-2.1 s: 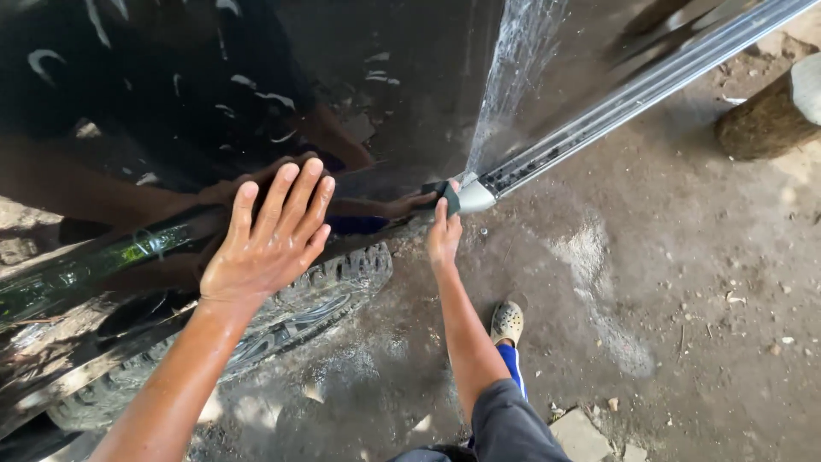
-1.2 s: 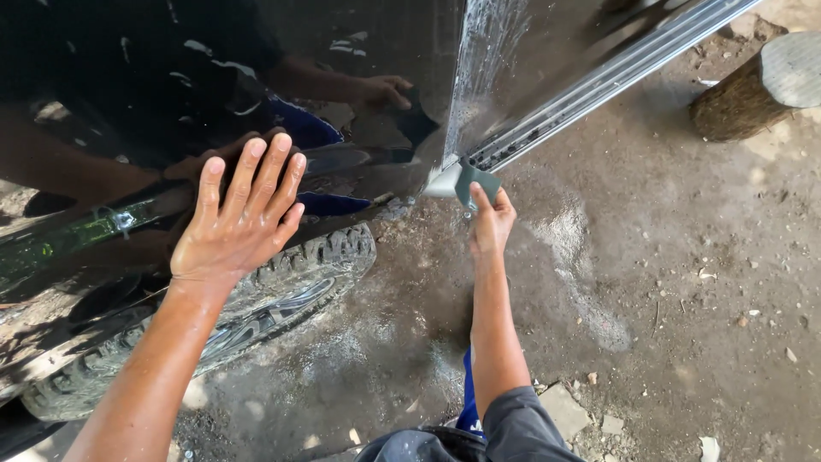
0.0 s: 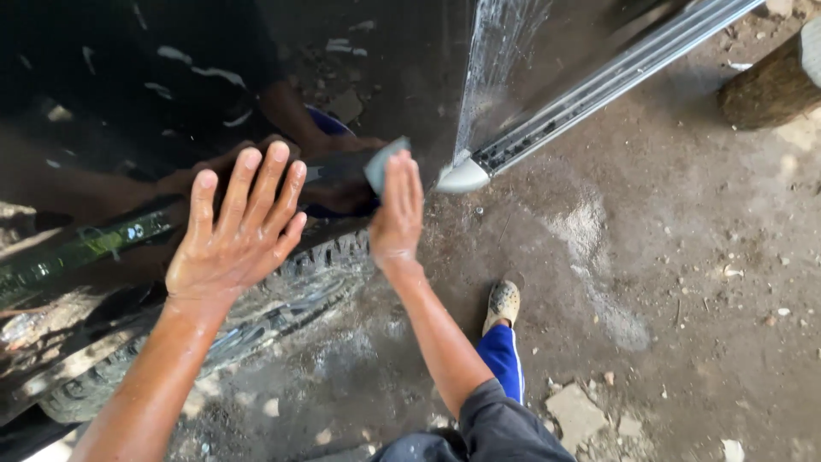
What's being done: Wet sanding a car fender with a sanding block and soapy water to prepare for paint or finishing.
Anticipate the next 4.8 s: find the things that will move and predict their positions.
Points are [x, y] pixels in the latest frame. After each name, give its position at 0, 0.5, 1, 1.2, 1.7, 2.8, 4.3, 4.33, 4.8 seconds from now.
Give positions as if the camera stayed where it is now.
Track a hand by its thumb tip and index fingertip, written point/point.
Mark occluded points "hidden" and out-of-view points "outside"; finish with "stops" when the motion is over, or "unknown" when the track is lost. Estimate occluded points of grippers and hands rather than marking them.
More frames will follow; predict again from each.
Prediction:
gray-green sandpaper sheet: [386, 166] [443, 165] [447, 159] [446, 109] [443, 152] [389, 162] [426, 177] [424, 169] [402, 154]
right hand: [404, 207]/[410, 162] [430, 178]/[445, 146] [432, 162]/[449, 142] [424, 143]/[445, 114] [427, 163]/[448, 141] [395, 194]/[404, 158] [407, 188]/[421, 167] [403, 187]/[418, 166] [391, 186]/[407, 158]

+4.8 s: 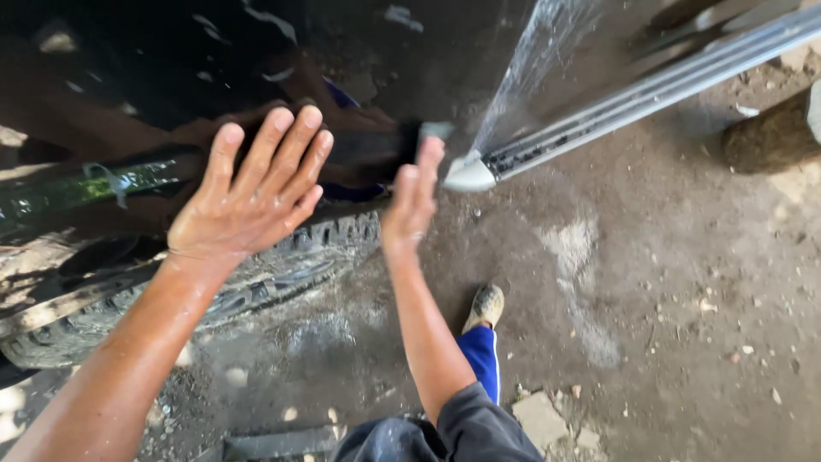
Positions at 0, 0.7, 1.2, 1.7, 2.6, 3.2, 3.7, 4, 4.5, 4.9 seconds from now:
gray-green sandpaper sheet: [434, 139] [470, 151] [481, 131] [462, 130] [475, 103] [463, 160] [456, 154] [442, 150] [453, 158] [451, 158]
right hand: [418, 171]/[437, 144] [454, 162]/[473, 144] [463, 146]/[479, 128] [455, 144]/[467, 129] [455, 128]/[488, 102] [440, 163]/[443, 150] [435, 166]/[453, 145] [411, 174]/[426, 147] [426, 176]/[442, 156] [424, 176]/[442, 152]

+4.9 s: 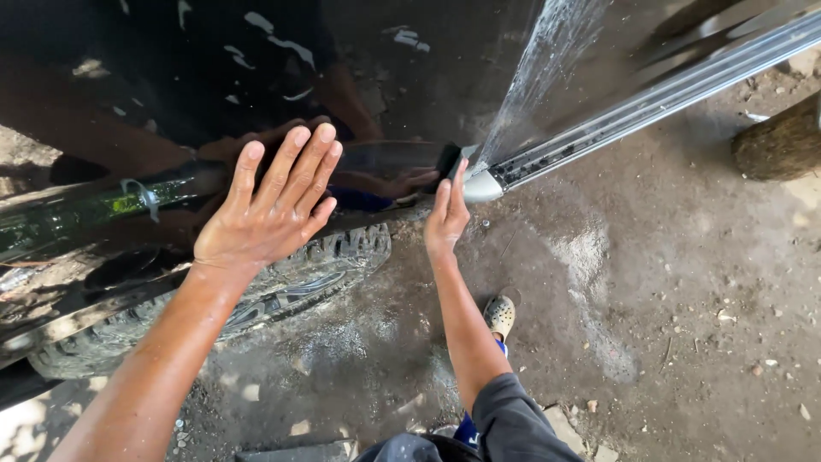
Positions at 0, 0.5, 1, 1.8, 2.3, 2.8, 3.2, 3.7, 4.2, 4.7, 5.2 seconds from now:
gray-green sandpaper sheet: [463, 160] [464, 145] [437, 30] [488, 27] [488, 35] [431, 145] [414, 149] [452, 170] [449, 67] [460, 112] [474, 144]
left hand: [328, 198]/[334, 134] [327, 199]/[323, 129] [322, 198]/[316, 128] [323, 199]/[315, 131] [320, 200]/[312, 131] [318, 203]/[313, 136] [315, 201]/[309, 132] [318, 199]/[309, 135] [321, 201]/[316, 134] [319, 201]/[313, 133] [316, 207]/[310, 137]
right hand: [437, 179]/[453, 155] [443, 162]/[463, 142] [422, 106]/[442, 62] [454, 91]/[481, 54] [459, 96]/[488, 64] [411, 172]/[423, 142] [398, 180]/[408, 148] [424, 184]/[437, 160] [409, 121]/[433, 82] [434, 143]/[463, 113] [452, 156]/[472, 132]

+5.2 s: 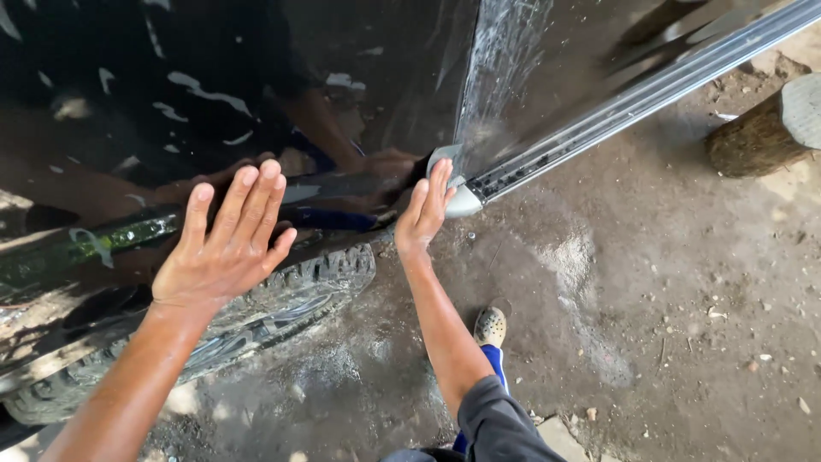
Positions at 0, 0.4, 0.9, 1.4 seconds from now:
gray-green sandpaper sheet: [444, 164] [357, 170] [438, 375] [471, 378]
left hand: [287, 235]/[276, 169] [273, 258]/[250, 203] outside outside
right hand: [423, 177]/[442, 152] [360, 209]/[375, 170] [452, 370]/[443, 366] [485, 378]/[479, 372]

